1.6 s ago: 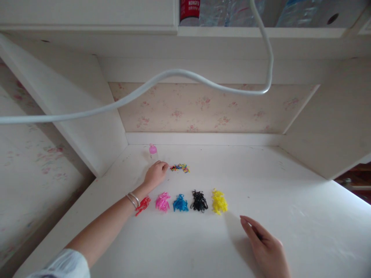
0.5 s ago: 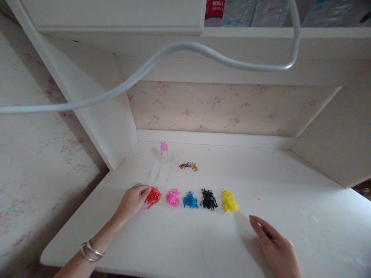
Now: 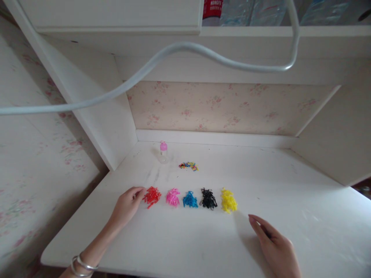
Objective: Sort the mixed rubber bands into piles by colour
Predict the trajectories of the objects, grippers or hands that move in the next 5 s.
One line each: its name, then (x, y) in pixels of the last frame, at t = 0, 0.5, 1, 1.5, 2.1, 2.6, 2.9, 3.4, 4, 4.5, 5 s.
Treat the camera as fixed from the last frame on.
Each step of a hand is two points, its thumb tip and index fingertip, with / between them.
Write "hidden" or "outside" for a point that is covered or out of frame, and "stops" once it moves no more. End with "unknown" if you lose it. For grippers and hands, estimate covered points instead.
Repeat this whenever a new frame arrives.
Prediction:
red rubber band: hidden hidden hidden (181, 166) (184, 165) (160, 182) (156, 187) hidden hidden hidden hidden
left hand: (145, 190)/(146, 191) (140, 207)/(142, 204) (139, 207)/(142, 204) (141, 207)/(145, 205) (142, 208)/(145, 207) (142, 208)/(146, 208) (143, 208)/(146, 206) (144, 206)/(147, 205) (180, 170)/(178, 168) (182, 166)/(180, 162) (176, 166)/(175, 168)
right hand: (251, 223)/(250, 218) (234, 205)/(232, 204) (186, 171)/(186, 170) (184, 167)/(186, 169) (187, 165)/(188, 168) (165, 180)/(167, 185) (161, 185)/(162, 190) (190, 191)/(188, 199) (251, 221)/(247, 218) stops

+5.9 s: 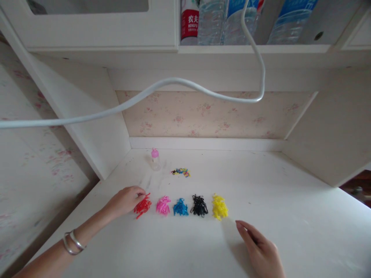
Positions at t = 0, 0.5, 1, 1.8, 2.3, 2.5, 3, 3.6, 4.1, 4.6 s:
yellow rubber band: hidden hidden hidden (191, 173) (195, 175) (194, 174) (194, 175) (182, 182) (190, 182) (190, 182)
left hand: (144, 194)/(146, 198) (123, 224)/(124, 224) (123, 228)/(125, 227) (124, 229)/(127, 228) (125, 229)/(129, 226) (126, 229)/(129, 227) (125, 231)/(129, 228) (126, 232)/(129, 230) (130, 233)/(131, 231) (159, 216)/(161, 219)
right hand: (238, 227)/(235, 224) (206, 192)/(204, 194) (189, 173)/(188, 171) (188, 172)/(188, 174) (194, 172)/(193, 175) (195, 174)/(193, 174) (194, 175)/(194, 177) (181, 181)/(180, 185) (224, 203)/(223, 203) (239, 218)/(237, 217)

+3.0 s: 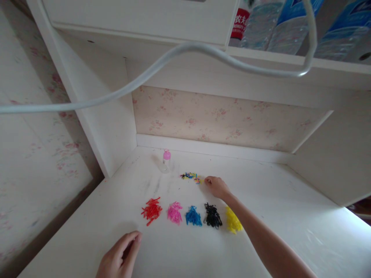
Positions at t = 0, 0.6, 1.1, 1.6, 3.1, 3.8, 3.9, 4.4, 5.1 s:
yellow rubber band: (203, 181) (194, 189) (202, 189) (202, 189) (217, 200) hidden hidden hidden hidden
left hand: (139, 241)/(141, 238) (140, 242)/(141, 239) (144, 244)/(143, 240) (179, 228)/(178, 231) (219, 200)/(219, 205) (167, 241)/(152, 257) stops
right hand: (206, 181)/(205, 183) (198, 189)/(195, 192) (243, 216)/(239, 216) (259, 234)/(254, 232) (260, 237)/(252, 236) (246, 218)/(241, 216) (236, 207)/(232, 206) (200, 178)/(200, 180) (197, 176)/(196, 178)

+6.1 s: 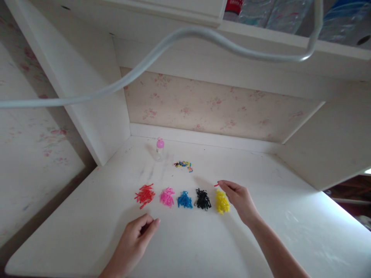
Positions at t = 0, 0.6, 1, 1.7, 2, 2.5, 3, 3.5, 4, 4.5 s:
red rubber band: (178, 173) (151, 186) hidden hidden hidden hidden hidden hidden hidden hidden
pink rubber band: hidden hidden hidden (178, 165) (178, 165) (175, 164) (173, 163) (172, 164) (172, 175) (176, 191)
left hand: (158, 222)/(147, 236) (158, 221)/(148, 237) (157, 220)/(147, 237) (166, 220)/(155, 235) (175, 189)/(171, 197) (175, 167)/(173, 163) (172, 165)/(171, 161) (173, 167)/(172, 163) (171, 176)/(171, 178) (173, 189)/(176, 192)

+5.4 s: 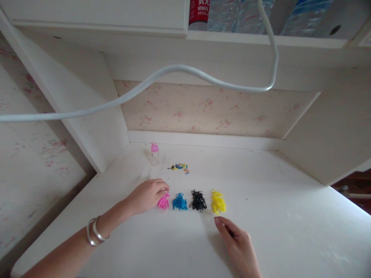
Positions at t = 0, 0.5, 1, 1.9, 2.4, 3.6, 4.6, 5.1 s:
blue rubber band: hidden hidden hidden hidden hidden (183, 166) (189, 164) (190, 185)
left hand: (166, 190)/(169, 194) (141, 224)/(145, 222) (140, 222)/(143, 221) (139, 222)/(143, 220) (139, 222)/(143, 222) (167, 194)/(169, 196) (187, 165)/(187, 161) (187, 181)/(186, 185)
right hand: (217, 223)/(213, 223) (213, 217)/(211, 217) (186, 175)/(189, 176) (195, 175)/(195, 174) (192, 176)/(190, 177) (228, 217)/(225, 215) (231, 222)/(226, 220) (230, 223)/(225, 221)

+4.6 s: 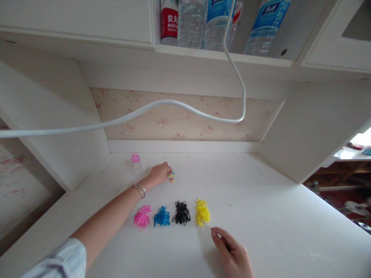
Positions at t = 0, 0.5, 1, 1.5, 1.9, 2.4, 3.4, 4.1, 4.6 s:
blue rubber band: (173, 173) (170, 197) (167, 208) (166, 209) hidden hidden hidden hidden hidden
yellow rubber band: hidden hidden hidden hidden hidden hidden (189, 177) (211, 207) hidden
left hand: (171, 174)/(171, 170) (169, 193)/(168, 197) (166, 205)/(166, 211) (161, 207)/(172, 212) (158, 203)/(165, 205) (96, 257)/(101, 249) (95, 258)/(102, 248) (103, 257)/(108, 249) (105, 255)/(109, 249)
right hand: (212, 234)/(209, 232) (212, 235)/(208, 232) (211, 235)/(208, 232) (211, 234)/(208, 231) (211, 235)/(208, 232) (185, 193)/(184, 194) (189, 176)/(189, 179) (213, 210)/(212, 209) (213, 211)/(210, 210)

